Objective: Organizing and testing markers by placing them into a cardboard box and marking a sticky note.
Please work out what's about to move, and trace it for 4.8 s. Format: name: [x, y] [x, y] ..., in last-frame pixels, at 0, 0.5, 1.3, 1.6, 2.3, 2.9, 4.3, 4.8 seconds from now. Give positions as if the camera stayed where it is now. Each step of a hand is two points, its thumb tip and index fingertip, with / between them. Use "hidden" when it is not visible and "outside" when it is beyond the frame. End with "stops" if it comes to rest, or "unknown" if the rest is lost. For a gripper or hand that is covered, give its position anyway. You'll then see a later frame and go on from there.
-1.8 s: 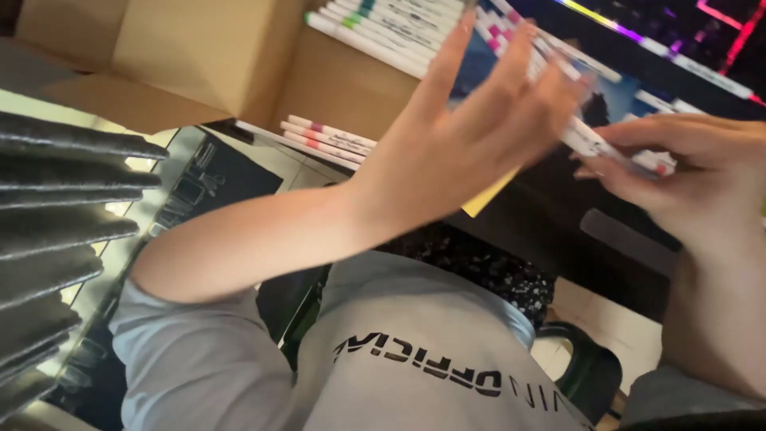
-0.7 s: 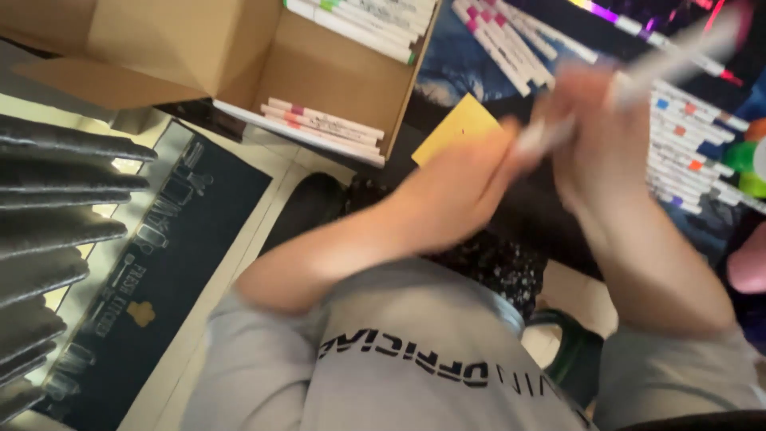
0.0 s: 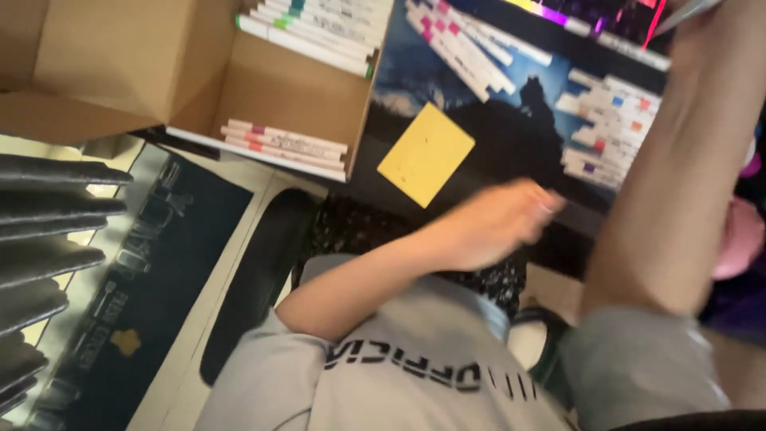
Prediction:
thick white marker with pink ends: [694, 11] [591, 30] [518, 118] [592, 98] [564, 152] [562, 161] [280, 74] [271, 133]
wide white marker cap: [552, 202] [431, 198] [426, 191] [417, 181] [455, 166] [429, 169] hidden hidden
left hand: [543, 201]/[549, 214] [444, 190]/[424, 180] [444, 186]/[425, 189] [414, 183]/[427, 184] [461, 178]/[459, 162] [438, 171]/[438, 124] [107, 104]/[68, 70] [262, 188]/[238, 157]
right hand: [542, 8]/[552, 42] [533, 61]/[539, 53] [465, 102]/[472, 124] [529, 80]/[534, 103] [574, 142]/[497, 128] [598, 140]/[566, 159] [356, 89]/[341, 67] [287, 134]/[280, 121]

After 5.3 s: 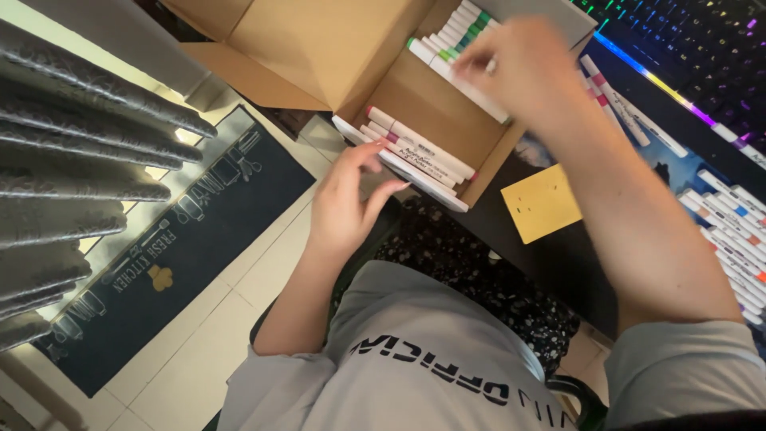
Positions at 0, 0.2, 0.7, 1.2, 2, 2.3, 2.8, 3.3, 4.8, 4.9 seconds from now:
thick white marker with green ends: [455, 79] [461, 79] [451, 58] [690, 245] [736, 182] [668, 159] [655, 162] [728, 171] outside [700, 172]
yellow sticky note pad: [543, 204] [543, 204] [543, 204] [543, 204] [543, 204] [559, 180] [560, 177] [553, 156] [592, 174] [592, 174]
wide white marker cap: hidden hidden hidden [560, 231] [542, 261] [540, 233] [541, 228] [542, 204] [643, 196] hidden
left hand: [401, 181]/[384, 145] [387, 186]/[378, 162] [392, 202]/[392, 185] [569, 239]/[534, 233] [546, 242]/[532, 252] [538, 218]/[539, 223] [539, 218]/[536, 226] [528, 195]/[551, 181] [649, 213]/[643, 199] [532, 156]/[576, 136]
right hand: [458, 70]/[455, 73] [465, 69]/[472, 63] [470, 76]/[476, 59] [726, 279]/[710, 231] [698, 147]/[679, 141] [608, 133]/[602, 159] [602, 134]/[602, 163] [660, 124]/[670, 141] [761, 157]/[718, 171] outside/[754, 166]

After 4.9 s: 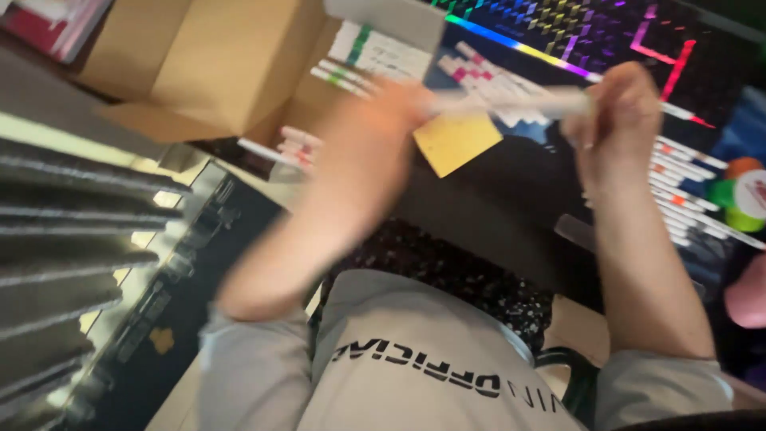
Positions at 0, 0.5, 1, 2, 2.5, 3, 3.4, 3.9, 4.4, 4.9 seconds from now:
thick white marker with green ends: [509, 102] [379, 94] [357, 105] [360, 85] stops
thin white marker with magenta band: hidden [500, 72] [500, 72] [500, 72] [500, 72] [511, 78] [562, 85] [617, 80] [703, 64] [572, 100]
thin white marker with lime band: [341, 84] [341, 84] [363, 97] [367, 79] stops
small white marker cap: hidden hidden hidden hidden hidden hidden hidden [555, 109] [555, 142] hidden
left hand: [398, 127]/[432, 102] [334, 98]/[336, 98] [302, 84]/[311, 80] [341, 69]/[341, 50] [364, 84]/[355, 66] [499, 189]/[499, 184] [512, 84]/[550, 51] [564, 109]/[547, 136] [555, 146]/[534, 166] [474, 173]/[472, 164]
right hand: [631, 100]/[603, 95] [564, 95]/[547, 107] [540, 109]/[527, 122] [526, 107]/[523, 124] [531, 111]/[530, 109] [531, 110]/[535, 108] [604, 109]/[609, 106] [574, 78]/[551, 107] [699, 52]/[652, 66] [528, 102]/[526, 105]

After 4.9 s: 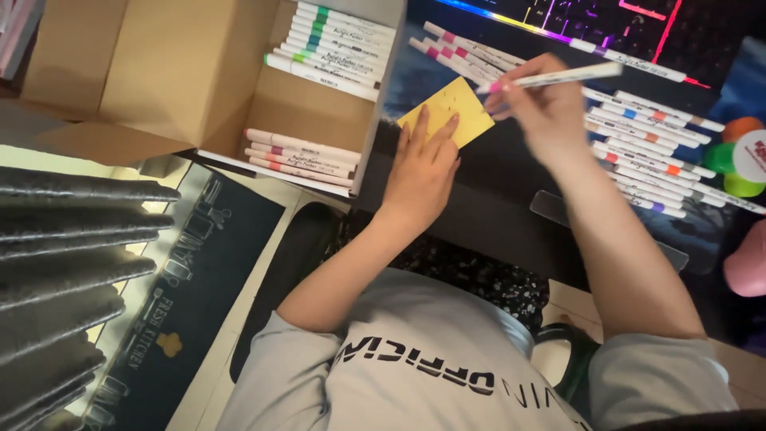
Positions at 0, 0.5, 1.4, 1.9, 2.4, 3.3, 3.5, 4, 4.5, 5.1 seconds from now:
thick white marker with pink ends: [303, 146] [303, 146] [303, 146] [303, 146] [303, 146] [303, 146] [303, 146] [303, 146] [316, 146] [326, 98]
thin white marker with magenta band: [551, 78] [513, 85] [507, 116] [491, 130] [323, 101] [277, 164] [295, 153] [291, 129] [298, 137] [302, 147]
left hand: [456, 161]/[453, 151] [453, 158]/[451, 155] [447, 157]/[446, 156] [446, 155]/[454, 157] [270, 108]/[292, 96] [325, 210]/[321, 124] [340, 141]/[319, 131] [295, 124]/[317, 109] [291, 142]/[289, 135] [278, 81]/[296, 89]
right hand: [506, 82]/[504, 85] [481, 89]/[481, 95] [486, 107]/[470, 131] [463, 126]/[454, 153] [569, 99]/[562, 92] [532, 65]/[535, 79] [524, 67]/[524, 72] [517, 75]/[518, 83] stops

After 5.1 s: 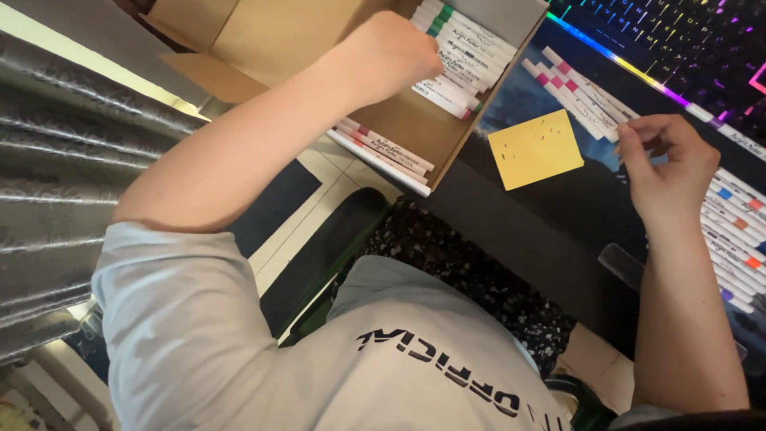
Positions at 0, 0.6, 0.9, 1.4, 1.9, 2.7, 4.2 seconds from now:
thin white marker with pink band: [584, 84] [584, 84] [584, 84] [585, 84] [626, 108] [662, 167] [596, 119]
small white marker cap: hidden hidden hidden hidden hidden [581, 182] [525, 196]
left hand: [387, 64]/[401, 76] [405, 149]/[397, 146] [417, 135]/[408, 114] [558, 258]/[534, 257] [553, 180]/[575, 148] [593, 185]/[570, 207] [531, 209]/[519, 197]
right hand: [627, 123]/[626, 131] [637, 117]/[636, 124] [591, 126]/[601, 114] [608, 127]/[619, 124] [663, 134]/[672, 130] [634, 131]/[596, 175] [559, 94]/[542, 127]

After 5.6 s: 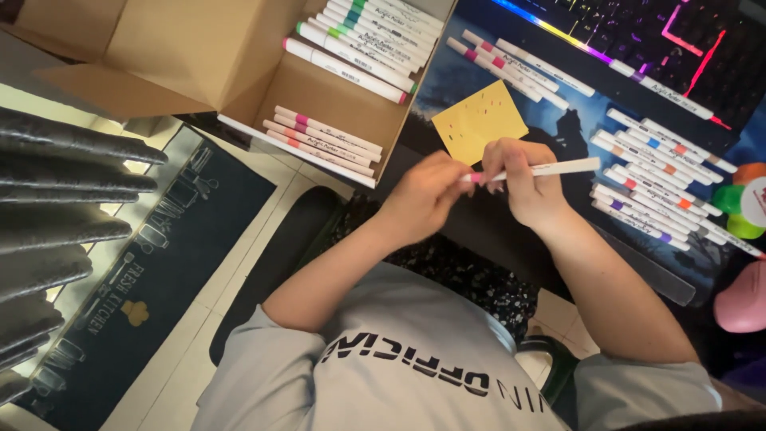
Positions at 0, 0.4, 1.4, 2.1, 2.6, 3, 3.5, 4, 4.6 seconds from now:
thin white marker with pink band: [533, 171] [357, 81] [351, 124] stops
thin white marker with pink band: [494, 71] [494, 71] [494, 71] [516, 81] [579, 148] [587, 140] [642, 93] [548, 93] [544, 88]
small white marker cap: hidden hidden hidden hidden hidden [508, 159] [485, 199] [482, 180] [482, 179]
left hand: [473, 185]/[477, 182] [300, 67]/[314, 69] [388, 108]/[361, 100] [487, 161]/[491, 106] [528, 166]/[525, 160] [508, 164]/[497, 173] [494, 204]/[476, 193] [485, 186]/[479, 170] [488, 186]/[477, 175]
right hand: [512, 145]/[485, 181] [604, 144]/[564, 126] [582, 78]/[577, 79] [545, 107]/[555, 104] [522, 131]/[518, 134] [537, 121]/[526, 157] [586, 66]/[578, 65] [514, 68]/[509, 99] [511, 65]/[505, 101]

